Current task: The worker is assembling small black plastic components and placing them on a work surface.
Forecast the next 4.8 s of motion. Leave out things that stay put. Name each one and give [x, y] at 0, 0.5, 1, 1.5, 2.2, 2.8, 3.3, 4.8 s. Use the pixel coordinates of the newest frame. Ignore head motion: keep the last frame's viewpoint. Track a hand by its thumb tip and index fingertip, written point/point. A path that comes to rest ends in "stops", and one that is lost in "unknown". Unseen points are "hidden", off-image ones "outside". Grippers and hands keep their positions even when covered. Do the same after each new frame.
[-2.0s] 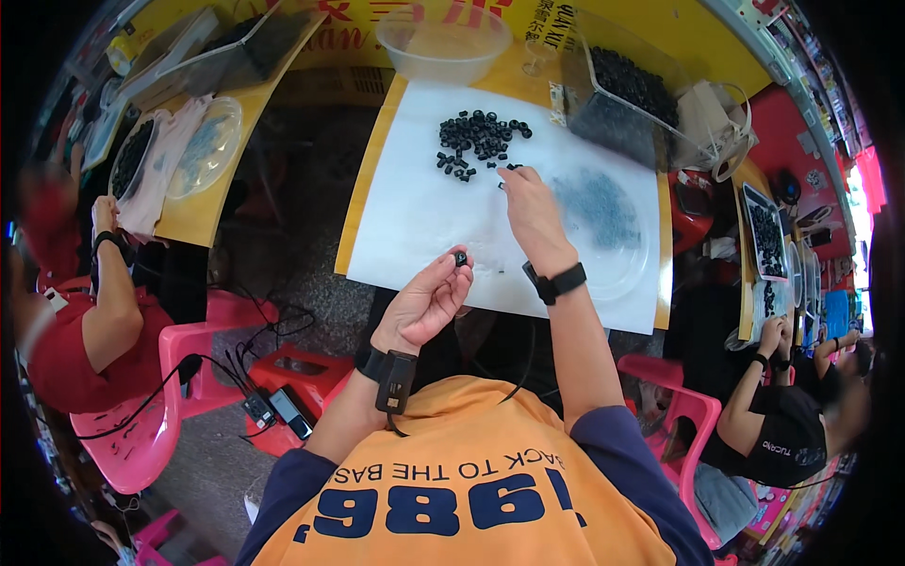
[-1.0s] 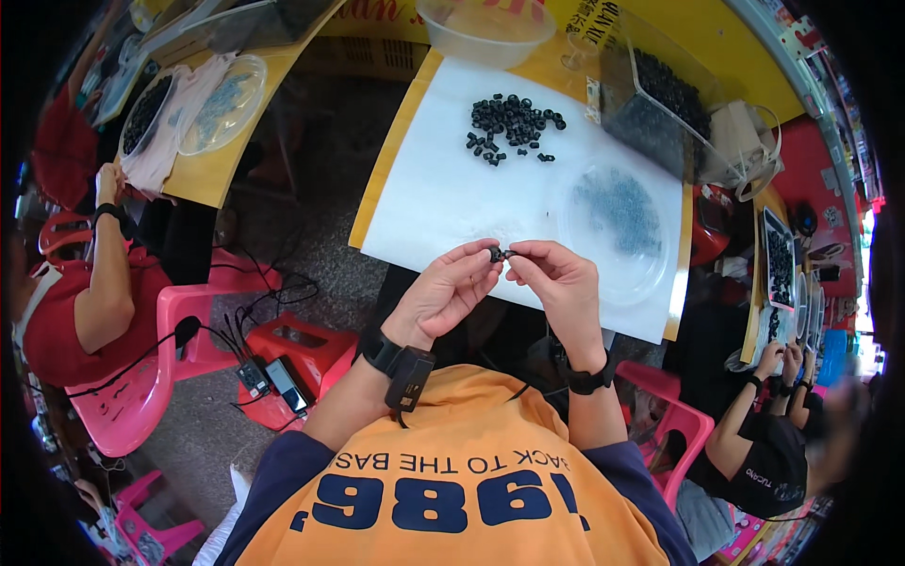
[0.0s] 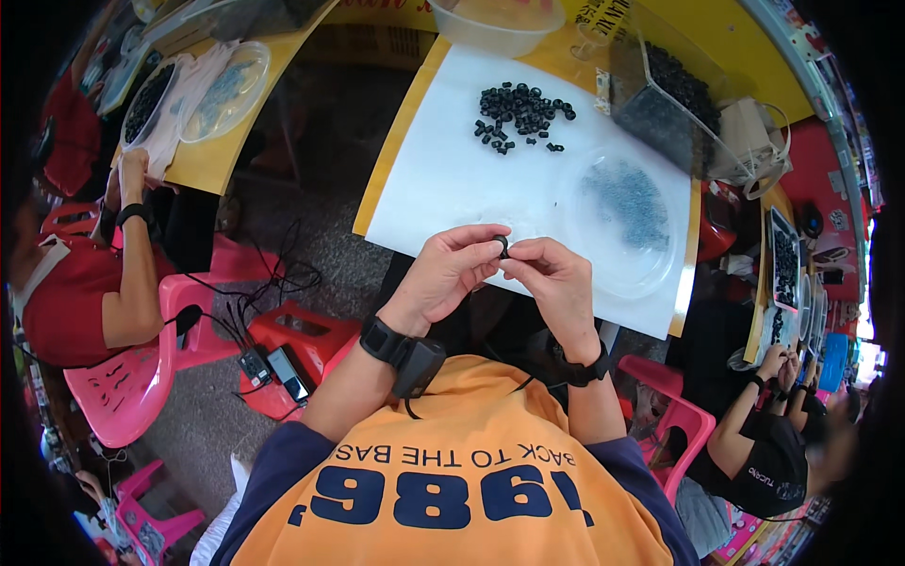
black plastic cap: [501, 243] [505, 261] [511, 265] [519, 259] hidden hidden hidden hidden
left hand: [492, 244]/[504, 231] [493, 255]/[504, 257] [500, 258]/[508, 267] [516, 265]/[523, 254] [509, 276]/[511, 257] [509, 289]/[514, 278] [516, 274]/[523, 267] [452, 270]/[481, 285]
right hand: [507, 264]/[511, 256] [504, 279]/[501, 247] [506, 278]/[508, 252] [519, 271]/[522, 251] [469, 234]/[456, 199] [474, 259]/[446, 239] [498, 225]/[475, 204] [679, 123]/[660, 112]

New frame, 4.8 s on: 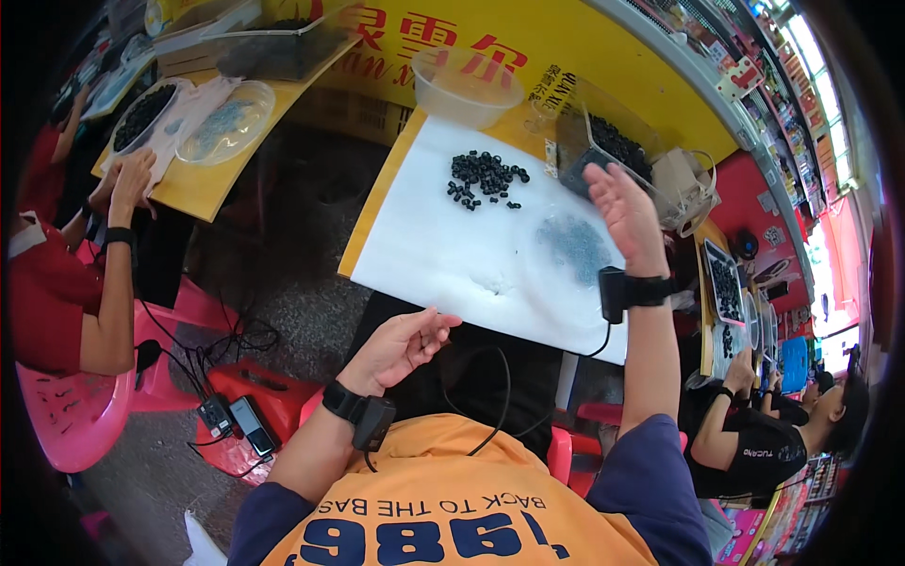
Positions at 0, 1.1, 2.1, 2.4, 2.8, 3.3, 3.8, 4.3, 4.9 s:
black plastic cap: hidden [477, 187] [439, 321] stops
left hand: [430, 308]/[455, 322] [421, 302]/[435, 315] stops
right hand: [614, 171]/[599, 166] [478, 194]/[476, 181] [554, 273]/[551, 264] [550, 254]/[539, 237] [580, 258]/[572, 250] [551, 281]/[552, 275] [573, 278]/[572, 278] [576, 285]/[575, 280] [552, 290]/[550, 284]

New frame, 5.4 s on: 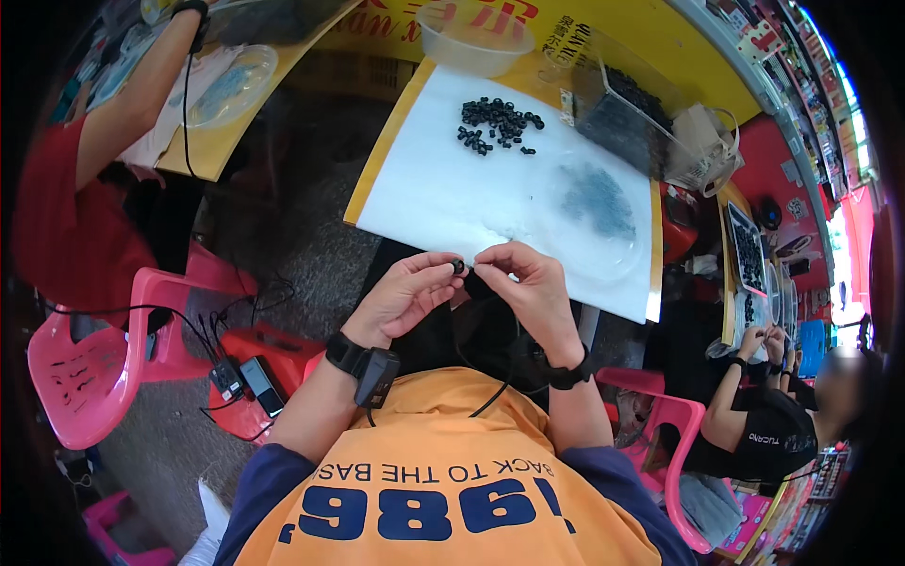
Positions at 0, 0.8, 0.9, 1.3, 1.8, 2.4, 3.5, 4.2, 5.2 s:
black plastic cap: [458, 266] [461, 275] [451, 259] [444, 246] [450, 252] [452, 256] [456, 257] [458, 259] [470, 284]
small black plastic insert: [532, 151] [532, 151] [532, 151] [534, 155] [483, 238] [470, 254] [462, 263] [463, 265] hidden
left hand: [444, 265]/[457, 256] [446, 271]/[461, 264] [437, 259]/[452, 253] [431, 246]/[444, 241] [435, 251]/[450, 244] [437, 255]/[449, 247] [445, 257]/[455, 248] [445, 260]/[457, 251] [457, 279]/[468, 283]
right hand: [486, 268]/[484, 261] [485, 246]/[478, 234] [513, 190]/[510, 182] [540, 157]/[539, 156] [490, 242]/[483, 231] [475, 256]/[470, 243] [466, 268]/[466, 259] [464, 271]/[467, 263] [465, 299]/[457, 268]

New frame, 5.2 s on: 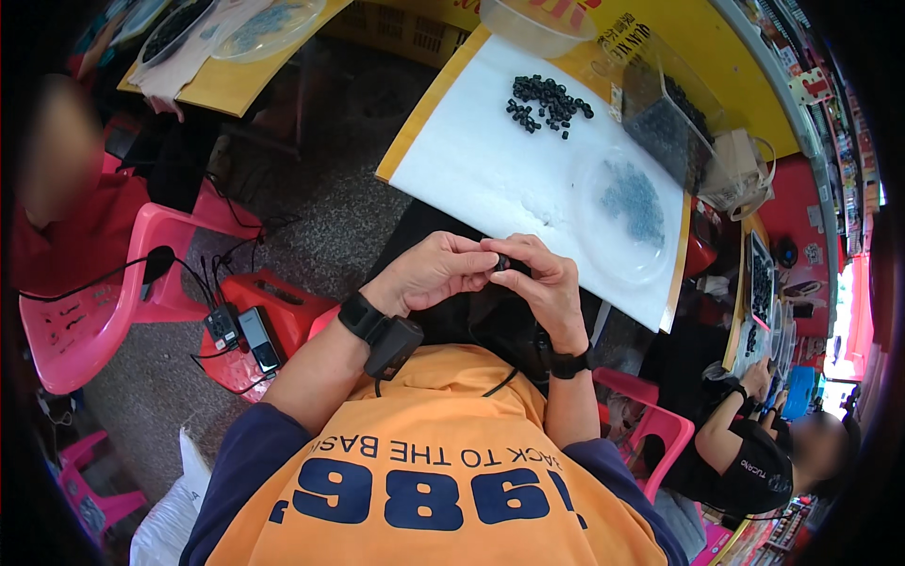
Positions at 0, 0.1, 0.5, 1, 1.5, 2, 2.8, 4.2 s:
black plastic cap: [502, 262] [501, 260] [522, 212] hidden hidden hidden [505, 246] hidden
left hand: [489, 255]/[499, 261] [488, 253]/[499, 260] [516, 212]/[522, 217] [512, 232]/[514, 221] [511, 240]/[513, 231] [510, 249]/[517, 239] [496, 234]/[492, 263] [469, 217]/[499, 246]
right hand: [494, 277]/[491, 243] [493, 274]/[491, 241] [517, 227]/[523, 199] [523, 212]/[524, 191] [487, 197]/[466, 174] [488, 200]/[464, 195] [505, 263]/[508, 230] [670, 124]/[660, 119]

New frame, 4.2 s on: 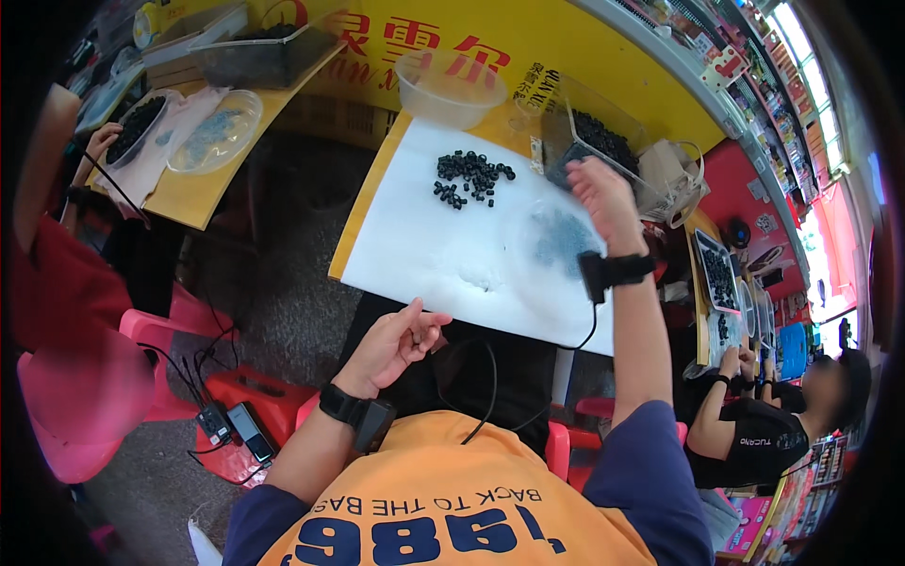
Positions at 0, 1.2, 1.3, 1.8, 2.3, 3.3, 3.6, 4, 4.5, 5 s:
black plastic cap: hidden [508, 184] [510, 185] [491, 206] [444, 316] [434, 313] [430, 314] [446, 293] [436, 267] [434, 258]
left hand: [415, 300]/[446, 320] [416, 304]/[438, 315] [420, 306]/[442, 318] [426, 316]/[439, 307] [433, 318]/[439, 302] [422, 312]/[432, 304] [415, 311]/[428, 305] [433, 293]/[442, 282] [428, 270]/[431, 261] [422, 261]/[431, 253]
right hand: [585, 167]/[576, 163] [504, 189]/[505, 181] [506, 192]/[508, 184] [496, 216]/[492, 204] [447, 326]/[447, 308] [542, 281]/[539, 273] [482, 308]/[480, 303] [462, 302]/[466, 289] [448, 284]/[447, 260] [490, 208]/[494, 207]

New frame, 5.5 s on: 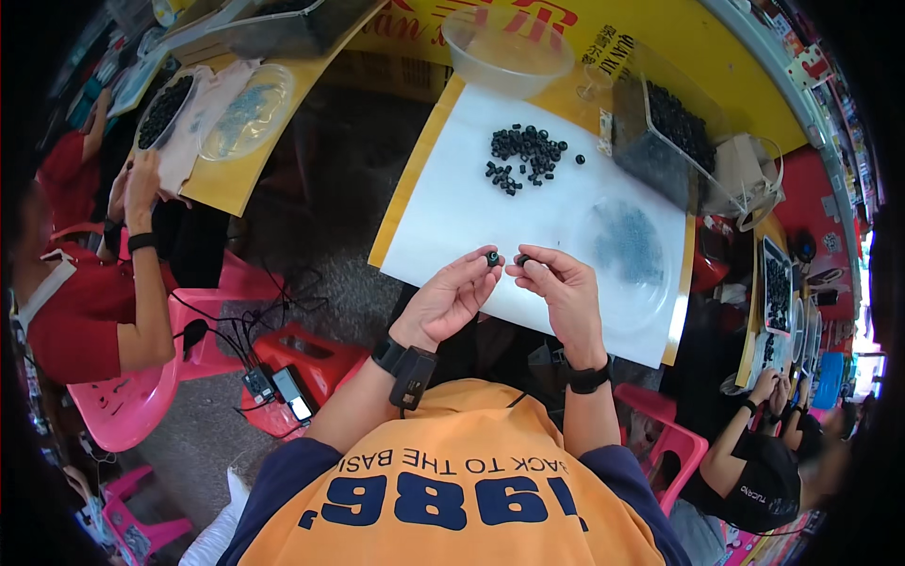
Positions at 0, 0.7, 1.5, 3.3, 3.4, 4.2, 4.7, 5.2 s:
black plastic cap: [492, 259] [511, 272] [513, 280] [505, 291] [506, 288] [503, 295] [503, 292] [507, 300]
small black plastic insert: [520, 259] [526, 270] [516, 288] [508, 300] [509, 298] [515, 299] [513, 299] [508, 308]
left hand: [478, 260]/[490, 250] [498, 273]/[507, 261] [503, 278]/[514, 263] [498, 290]/[503, 274] [498, 288]/[504, 273] [493, 285]/[498, 288] [494, 284]/[499, 282] [499, 292]/[507, 287]
right hand: [529, 263]/[521, 248] [530, 279]/[528, 264] [517, 297]/[519, 277] [506, 306]/[509, 285] [509, 304]/[513, 285] [515, 307]/[521, 296] [514, 308]/[519, 297] [508, 316]/[508, 292]

